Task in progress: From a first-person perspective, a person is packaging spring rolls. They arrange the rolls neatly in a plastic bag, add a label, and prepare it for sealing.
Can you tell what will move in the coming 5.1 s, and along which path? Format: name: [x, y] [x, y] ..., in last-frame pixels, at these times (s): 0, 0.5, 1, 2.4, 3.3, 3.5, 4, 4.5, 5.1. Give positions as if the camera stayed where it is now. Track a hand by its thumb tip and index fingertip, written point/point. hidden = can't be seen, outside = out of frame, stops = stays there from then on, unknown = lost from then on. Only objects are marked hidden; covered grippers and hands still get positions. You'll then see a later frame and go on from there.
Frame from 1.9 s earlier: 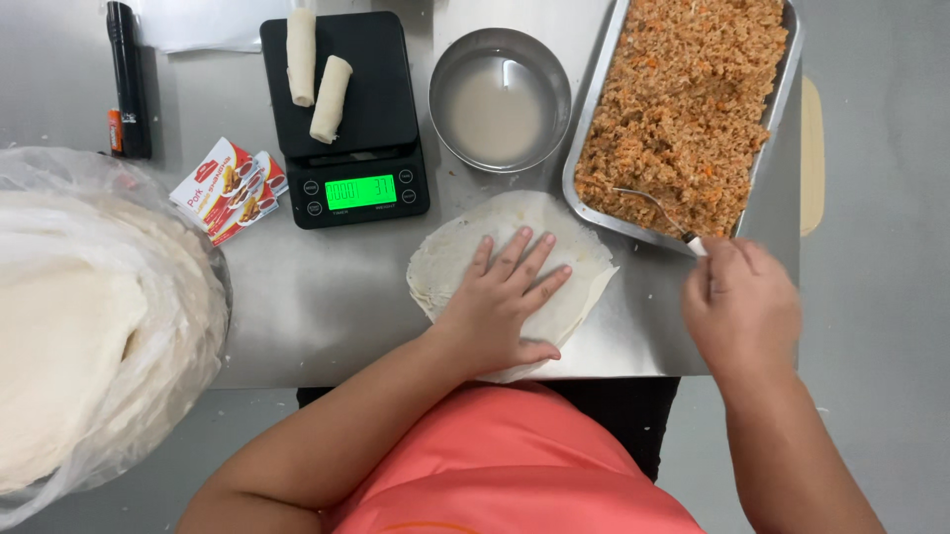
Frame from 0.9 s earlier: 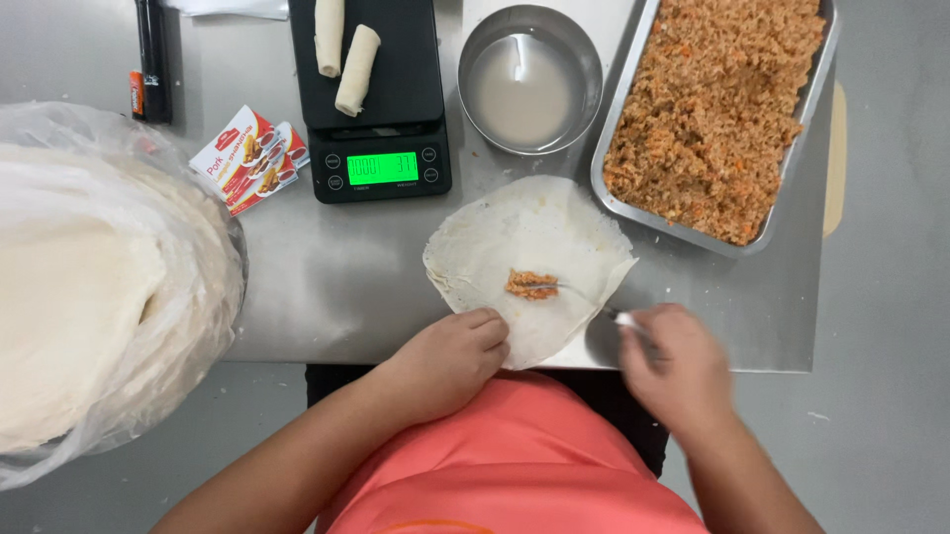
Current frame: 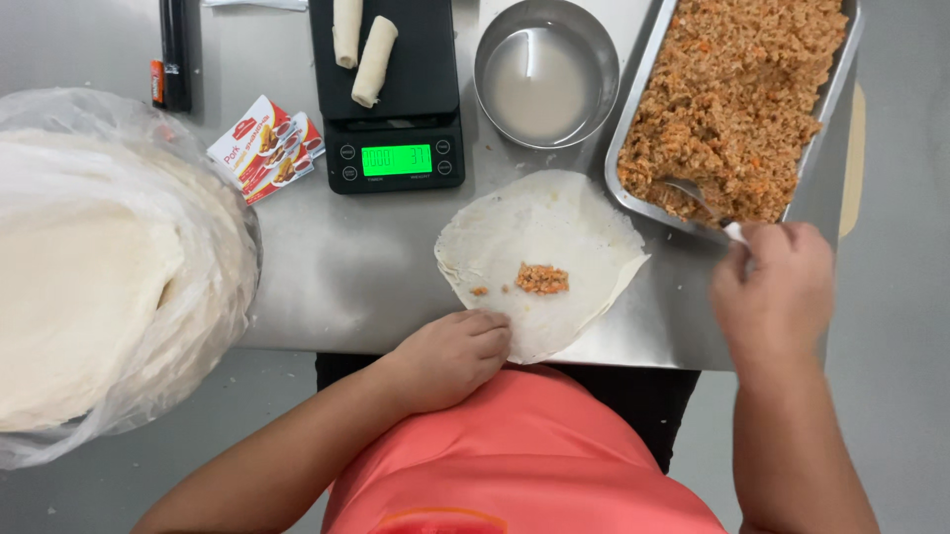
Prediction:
fork with white handle: [727, 225] [593, 323] [736, 236] [730, 253] stops
left hand: [502, 371]/[504, 361] [484, 357]/[482, 345] [508, 367]/[506, 362] [494, 285]/[495, 275] [481, 308]/[475, 313] [529, 338]/[530, 328] [523, 346]/[536, 324] [517, 337]/[532, 317] [518, 344]/[528, 323]
right hand: [754, 273]/[748, 266] [620, 343]/[616, 330] [752, 269]/[754, 262] [594, 296]/[593, 286] [514, 346]/[504, 305] [562, 351]/[562, 337] [520, 367]/[529, 305] [516, 231]/[536, 128] [539, 351]/[517, 239]

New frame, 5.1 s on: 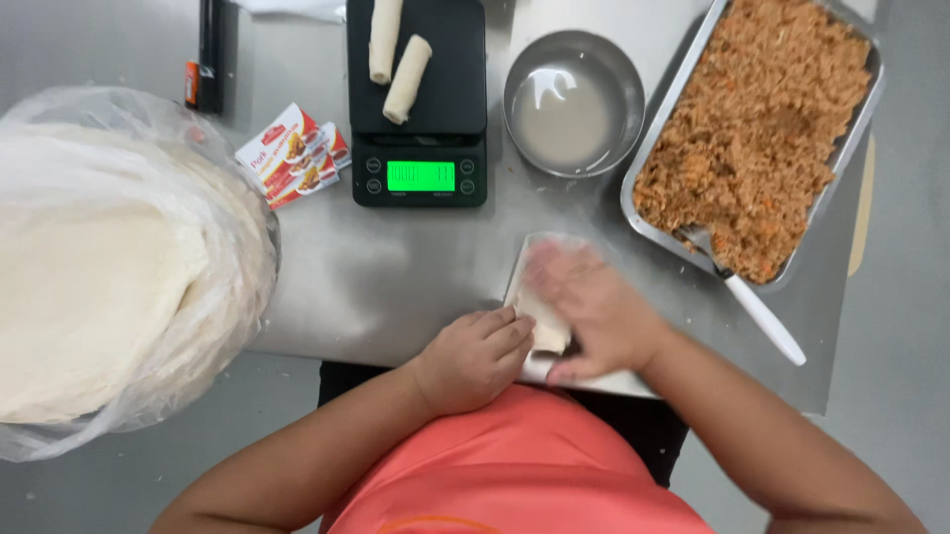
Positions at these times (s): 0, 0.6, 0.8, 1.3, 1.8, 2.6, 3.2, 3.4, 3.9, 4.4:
spring roll wrapper with filling: [545, 295] [543, 292] [539, 287] [543, 276] [549, 281] [563, 296] [573, 308] [555, 336] [446, 64] [430, 29]
left hand: [527, 364]/[538, 343] [527, 359]/[536, 337] [525, 353]/[534, 334] [529, 328]/[533, 320] [530, 306]/[538, 295] [543, 321]/[557, 304] [560, 326]/[562, 316] [534, 341]/[535, 329] [444, 106]/[432, 76] [444, 36]/[410, 25]
right hand: [549, 374]/[535, 261] [562, 419]/[550, 302] [551, 359]/[561, 260] [554, 336]/[553, 323] [555, 313]/[563, 296] [568, 320]/[566, 293] [571, 328]/[571, 295] [558, 363]/[563, 320] [569, 340]/[571, 312] [569, 339]/[570, 314]

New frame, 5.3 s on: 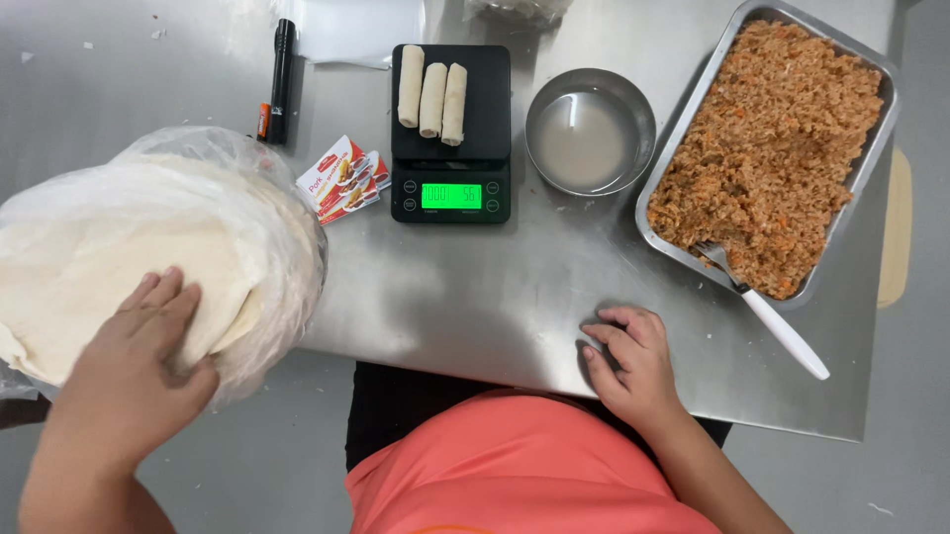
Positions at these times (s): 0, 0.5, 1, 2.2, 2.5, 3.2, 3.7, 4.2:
stack of round wrappers: [126, 294] [90, 224] hidden [588, 314] [589, 319] [776, 324] [794, 363] [641, 327]
small stack of round wrappers: hidden hidden hidden hidden hidden [492, 332] [143, 293] [148, 308]
left hand: [205, 370]/[188, 296] [136, 330]/[133, 315] unknown
right hand: [590, 355]/[586, 337] [585, 351]/[584, 335] [582, 431]/[587, 311] [535, 404]/[543, 379] [566, 371]/[560, 373] [864, 379]/[882, 261] [942, 413]/[893, 268] [753, 398]/[753, 369]

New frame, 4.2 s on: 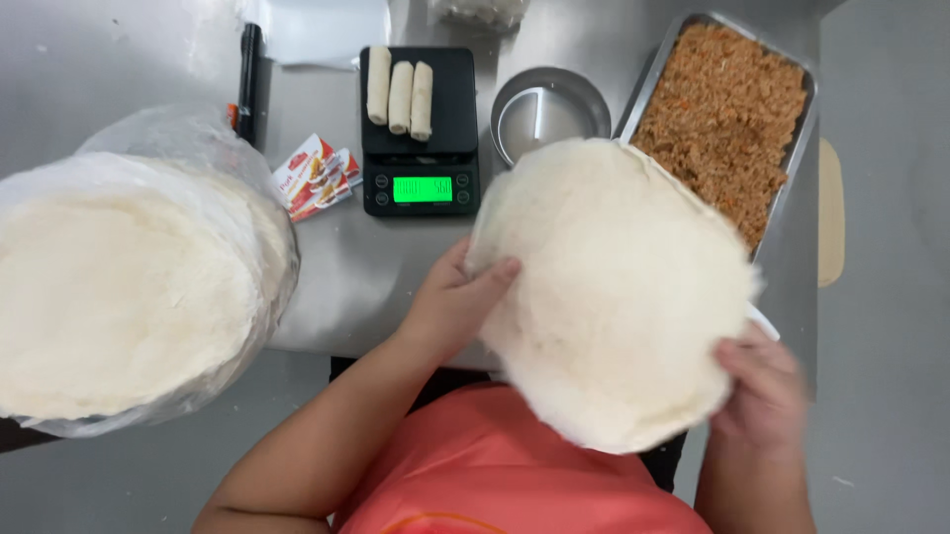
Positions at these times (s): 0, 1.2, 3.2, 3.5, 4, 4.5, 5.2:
stack of round wrappers: [612, 294] [559, 294] [67, 211] [152, 281] stops
thin bunch of round wrappers: hidden hidden [348, 487] [459, 349] [574, 282] [574, 287] [565, 311]
left hand: [530, 265]/[514, 247] [520, 367]/[525, 364] outside/[305, 507] [378, 326]/[388, 319] [517, 345]/[511, 329] [520, 347]/[507, 326] [534, 306]/[534, 308]
right hand: [717, 354]/[715, 329] [560, 336]/[552, 345] [240, 335]/[240, 315] [582, 361]/[541, 338] [555, 347]/[550, 304] [554, 337]/[553, 337] [570, 306]/[566, 292]

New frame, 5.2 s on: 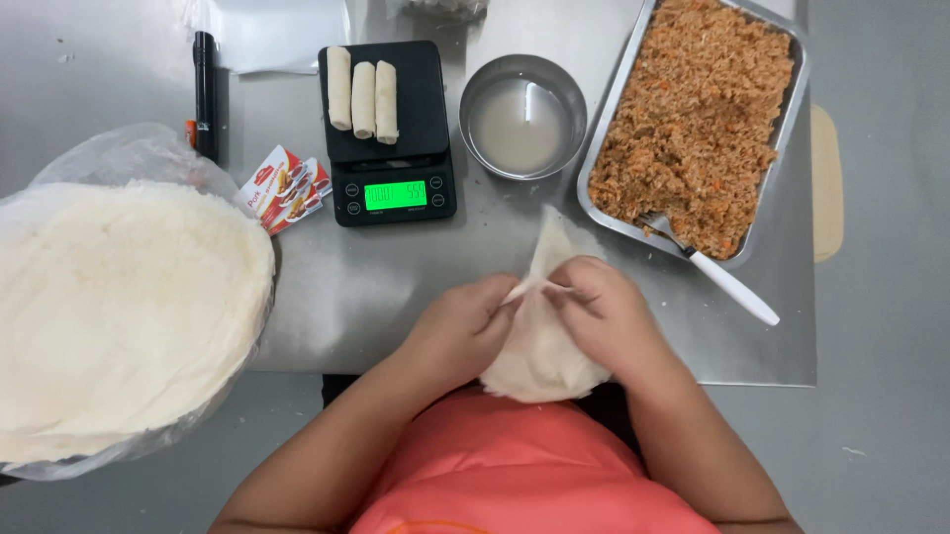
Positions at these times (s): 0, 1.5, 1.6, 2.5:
right hand: [552, 309]/[548, 295] [565, 312]/[585, 309] [543, 310]/[572, 313] [541, 330]/[541, 274]

